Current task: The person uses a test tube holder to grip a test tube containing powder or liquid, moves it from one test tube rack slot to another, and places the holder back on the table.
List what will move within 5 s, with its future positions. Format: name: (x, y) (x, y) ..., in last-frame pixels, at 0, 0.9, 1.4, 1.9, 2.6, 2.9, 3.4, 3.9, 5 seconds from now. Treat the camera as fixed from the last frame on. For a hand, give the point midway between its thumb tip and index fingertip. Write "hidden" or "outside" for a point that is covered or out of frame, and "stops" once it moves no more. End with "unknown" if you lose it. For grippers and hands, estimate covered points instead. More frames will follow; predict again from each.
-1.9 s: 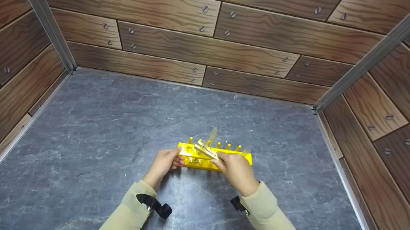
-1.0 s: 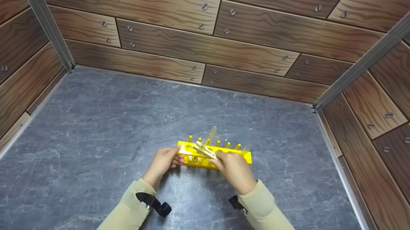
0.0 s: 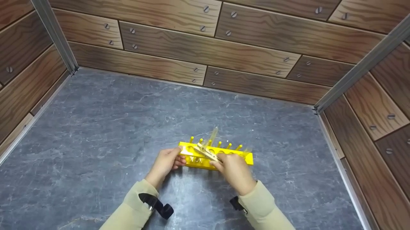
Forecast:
clear test tube: (200, 151) (200, 151) (200, 151) (200, 151) (201, 149) (202, 149) (202, 148) (204, 146) (207, 142)

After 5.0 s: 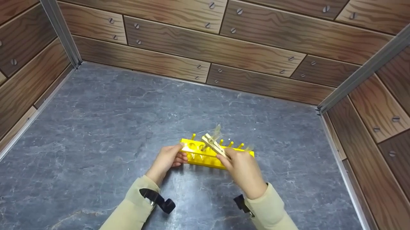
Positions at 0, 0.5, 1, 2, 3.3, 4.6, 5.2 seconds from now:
wooden test tube holder: (222, 153) (225, 152) (228, 152) (231, 155) (226, 155) (224, 158) (223, 159)
clear test tube: (209, 140) (211, 139) (215, 140) (219, 142) (215, 144) (214, 148) (213, 150)
right hand: (226, 161) (229, 161) (233, 162) (235, 164) (232, 164) (229, 165) (228, 167)

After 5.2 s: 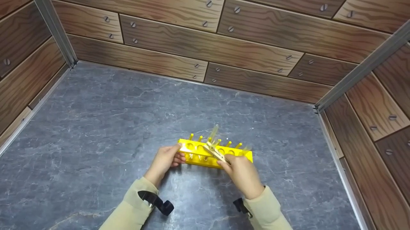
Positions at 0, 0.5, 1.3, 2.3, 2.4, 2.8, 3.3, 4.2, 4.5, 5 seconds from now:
wooden test tube holder: (222, 158) (221, 159) (223, 158) (226, 156) (226, 155) (227, 155) (229, 155) (230, 153) stops
right hand: (227, 166) (226, 167) (228, 166) (232, 164) (232, 164) (233, 163) (233, 164) (234, 162) stops

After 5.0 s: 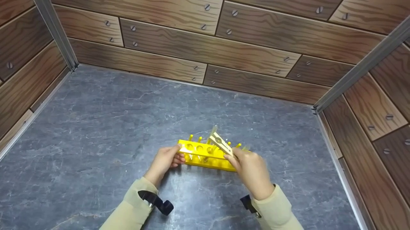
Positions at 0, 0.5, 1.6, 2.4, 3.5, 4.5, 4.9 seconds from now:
wooden test tube holder: (230, 152) (231, 152) (233, 153) (238, 154) (248, 156) (258, 158) (261, 159)
right hand: (234, 160) (235, 160) (235, 160) (240, 161) (249, 162) (258, 163) (261, 166)

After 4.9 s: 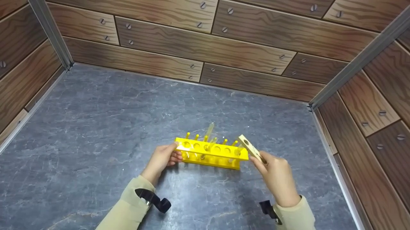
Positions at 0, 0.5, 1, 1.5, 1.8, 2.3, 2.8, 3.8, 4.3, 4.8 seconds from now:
wooden test tube holder: (258, 156) (262, 156) (267, 157) (269, 159) (269, 162) (267, 167) (265, 169) (259, 174) (261, 177) (262, 177)
right hand: (258, 162) (261, 162) (265, 163) (269, 164) (269, 165) (269, 168) (269, 173) (263, 179) (263, 182) (261, 162)

